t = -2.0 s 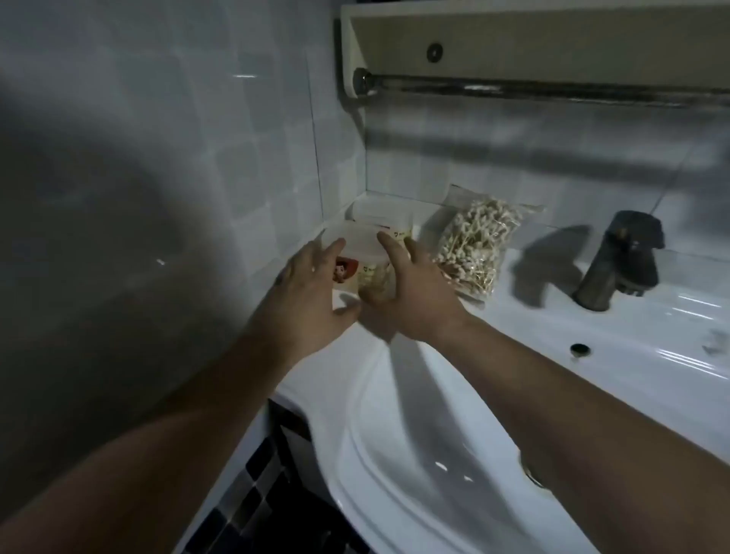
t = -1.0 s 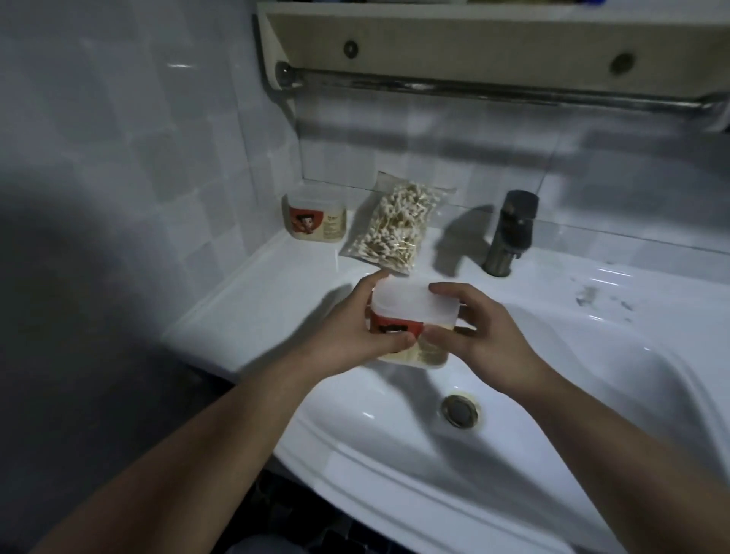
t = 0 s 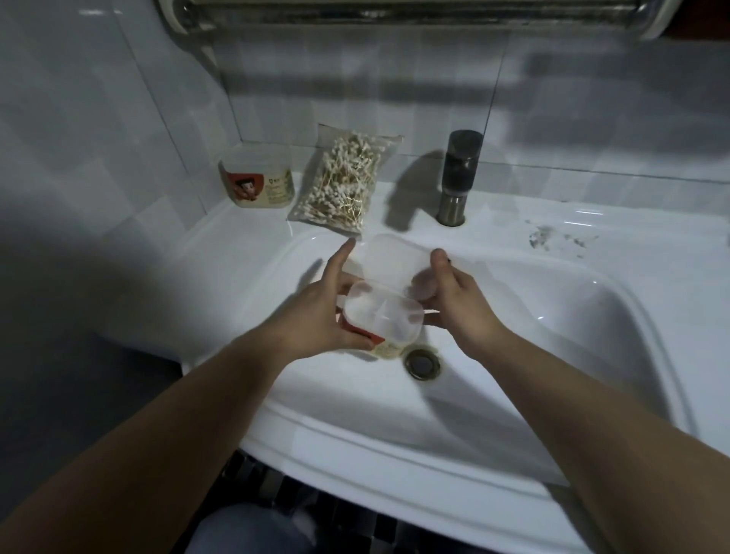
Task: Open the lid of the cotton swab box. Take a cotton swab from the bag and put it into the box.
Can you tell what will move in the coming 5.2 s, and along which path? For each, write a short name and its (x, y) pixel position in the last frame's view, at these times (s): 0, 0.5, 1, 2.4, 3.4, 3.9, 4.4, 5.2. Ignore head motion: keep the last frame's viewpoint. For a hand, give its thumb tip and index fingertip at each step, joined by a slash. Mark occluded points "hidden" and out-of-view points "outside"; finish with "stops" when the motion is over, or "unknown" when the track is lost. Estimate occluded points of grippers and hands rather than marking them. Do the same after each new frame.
translucent plastic swab box with red and cream label: (382, 319) (381, 330) (390, 339) (409, 361) stops
clear zip bag of cotton swabs: (342, 180) (342, 180) (342, 180) (345, 182) (508, 311) (506, 350) (495, 358) (507, 379)
left hand: (376, 352)/(358, 242) (374, 357)/(373, 297) (372, 362)/(374, 282) (327, 267)/(299, 220) (460, 268)/(468, 276) (482, 315)/(480, 323) (473, 311)/(476, 324) (498, 332)/(499, 342)
right hand: (436, 248)/(415, 283) (413, 292)/(404, 313) (420, 313)/(417, 322) (331, 200)/(364, 177) (529, 339)/(520, 288) (534, 332)/(525, 292) (512, 322)/(501, 308) (510, 323)/(516, 334)

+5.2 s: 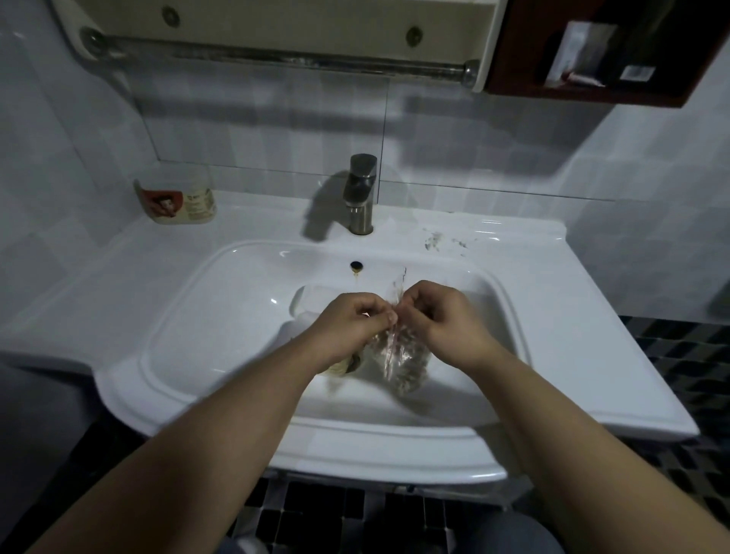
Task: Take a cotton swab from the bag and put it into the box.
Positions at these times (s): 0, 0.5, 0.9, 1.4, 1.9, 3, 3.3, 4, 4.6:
clear zip bag of cotton swabs: (400, 352) (394, 334) (392, 334) (394, 334) (386, 335) (379, 327) (377, 327) (377, 327) (374, 333)
bunch of cotton swabs: hidden hidden hidden hidden hidden (379, 268) (373, 265) (367, 266) (348, 251)
left hand: (392, 315)/(391, 322) (347, 291)/(347, 303) (363, 296)/(354, 296) (366, 291)/(362, 290) (354, 275)/(371, 267) (379, 270)/(389, 282) (379, 268)/(388, 280) (368, 256)/(383, 259) (349, 246)/(363, 242)
right hand: (400, 306)/(404, 314) (440, 289)/(440, 297) (431, 304)/(434, 301) (431, 290)/(426, 285) (381, 283)/(365, 274) (382, 257)/(378, 254) (380, 257)/(371, 251) (389, 232)/(375, 224) (363, 274)/(369, 281)

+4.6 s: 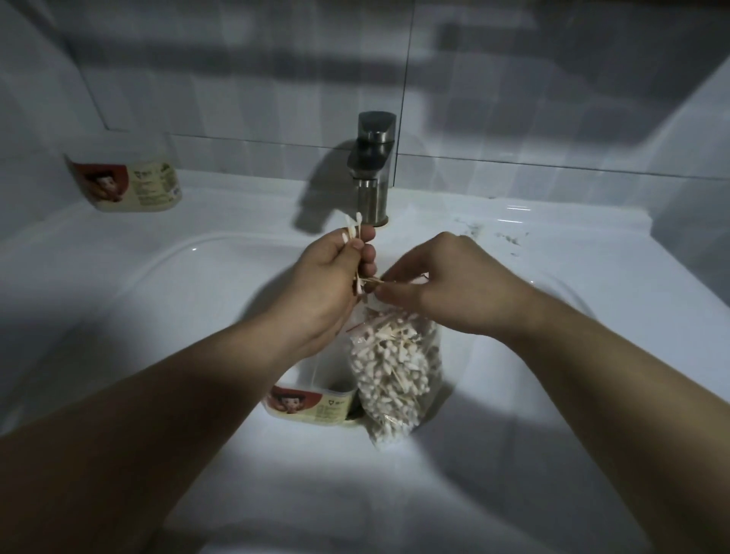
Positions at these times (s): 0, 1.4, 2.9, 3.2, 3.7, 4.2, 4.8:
bunch of cotton swabs: (355, 247) (325, 231) (384, 257) (374, 250) (346, 238) (343, 239) (330, 248)
left hand: (356, 240)/(377, 233) (330, 208)/(350, 209) (390, 249)/(408, 267) (373, 240)/(394, 259) (347, 220)/(370, 210) (345, 219)/(353, 212) (335, 226)/(332, 213)
right hand: (377, 282)/(386, 292) (377, 325)/(371, 323) (400, 242)/(390, 225) (394, 238)/(387, 210) (353, 298)/(388, 311) (368, 294)/(385, 321) (366, 290)/(397, 323)

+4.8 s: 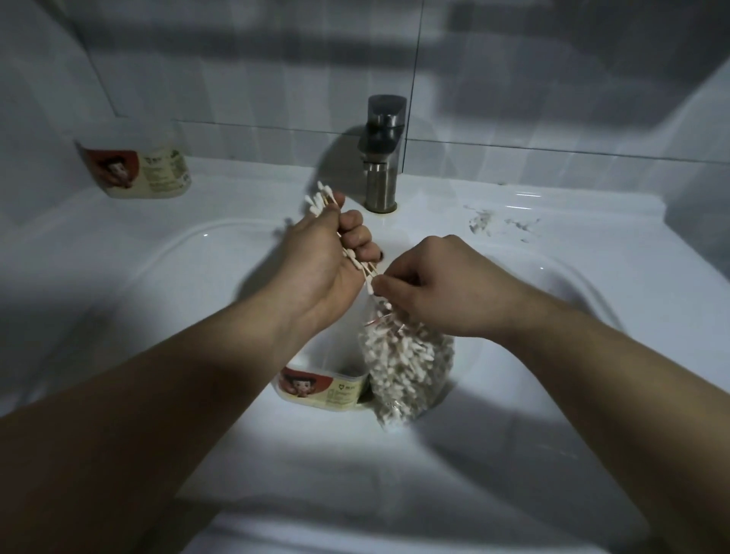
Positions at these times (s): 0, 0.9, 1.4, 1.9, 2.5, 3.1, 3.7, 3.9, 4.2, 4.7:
clear zip bag of cotton swabs: (407, 363) (407, 363) (407, 363) (407, 363) (407, 363) (414, 357) (406, 356) (407, 358) (407, 347) (407, 346)
bunch of cotton swabs: (341, 233) (374, 232) (370, 244) (369, 267) (337, 234) (371, 259) (361, 235) (374, 231) (373, 239) (359, 217)
left hand: (345, 211)/(342, 197) (388, 216)/(405, 231) (391, 222)/(404, 234) (389, 248)/(408, 254) (365, 212)/(362, 231) (410, 258)/(393, 286) (380, 237)/(367, 253) (396, 222)/(384, 244) (395, 215)/(390, 256) (402, 204)/(397, 233)
right hand: (376, 275)/(408, 307) (382, 256)/(388, 286) (371, 310)/(377, 181) (360, 327)/(353, 226) (392, 306)/(385, 302) (405, 308)/(402, 317) (395, 308)/(396, 318) (402, 288)/(411, 301) (412, 234)/(422, 250) (417, 222)/(420, 239)

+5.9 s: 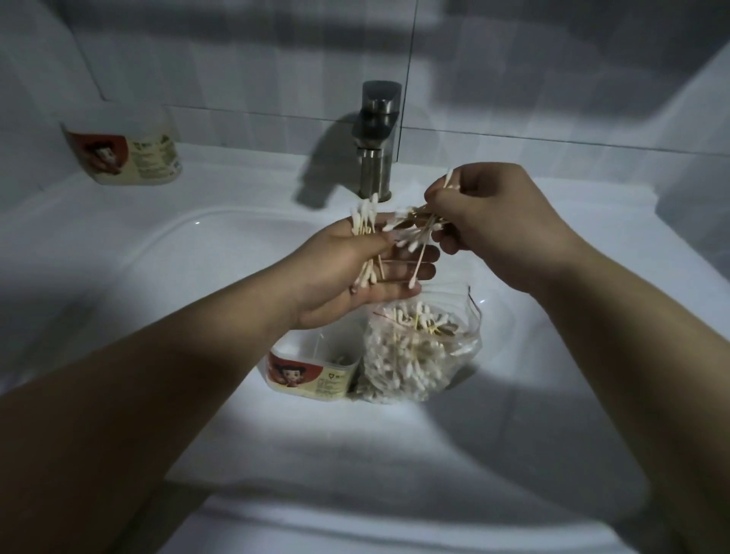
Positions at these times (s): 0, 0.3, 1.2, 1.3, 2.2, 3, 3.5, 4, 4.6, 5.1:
bunch of cotton swabs: (366, 240) (362, 244) (346, 240) (349, 243) (348, 233) (381, 240) (370, 256) (367, 255) (369, 270) (377, 263)
left hand: (396, 237)/(422, 230) (390, 251)/(405, 240) (372, 205)/(375, 234) (370, 201)/(391, 239) (369, 203)/(373, 246) (402, 238)/(405, 264) (394, 230)/(397, 256) (395, 249)/(406, 257) (394, 266)/(408, 269) (421, 274)/(396, 284)
right hand: (433, 197)/(430, 211) (425, 206)/(419, 210) (431, 202)/(427, 202) (427, 212)/(420, 210) (423, 202)/(425, 192) (408, 221)/(393, 215) (406, 221)/(375, 204) (362, 309)/(356, 206) (348, 324)/(341, 225) (413, 211)/(384, 210)

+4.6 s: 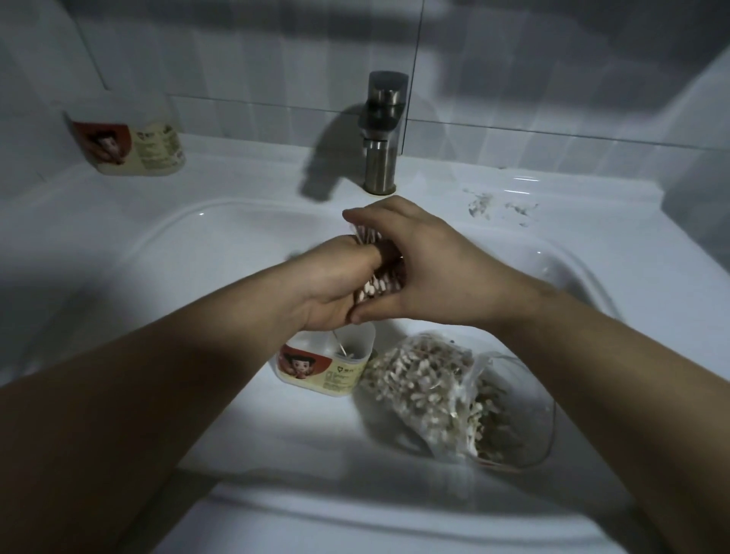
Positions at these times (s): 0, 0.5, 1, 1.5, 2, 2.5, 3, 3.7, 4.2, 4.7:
clear zip bag of cotton swabs: (449, 399) (449, 399) (455, 410) (427, 334) (405, 339) (405, 329) stops
bunch of cotton swabs: (374, 263) (383, 256) (447, 316) (379, 247) (366, 235) (377, 231) (368, 235) (369, 226) (378, 232) (378, 240)
left hand: (399, 259)/(414, 262) (427, 267)/(401, 277) (495, 387)/(428, 351) (403, 272)/(391, 270) (383, 249)/(374, 253) (398, 231)/(379, 247) (377, 248)/(372, 259) (400, 241)/(387, 245) (399, 243)/(406, 239) (390, 249)/(391, 259)
right hand: (353, 316)/(347, 218) (420, 204)/(390, 203) (448, 233)/(405, 238) (438, 224)/(406, 236) (399, 291)/(383, 298) (405, 255)/(409, 256) (408, 210)/(408, 212) (406, 211)/(407, 206) (403, 247)/(407, 233) (409, 252)/(410, 241)

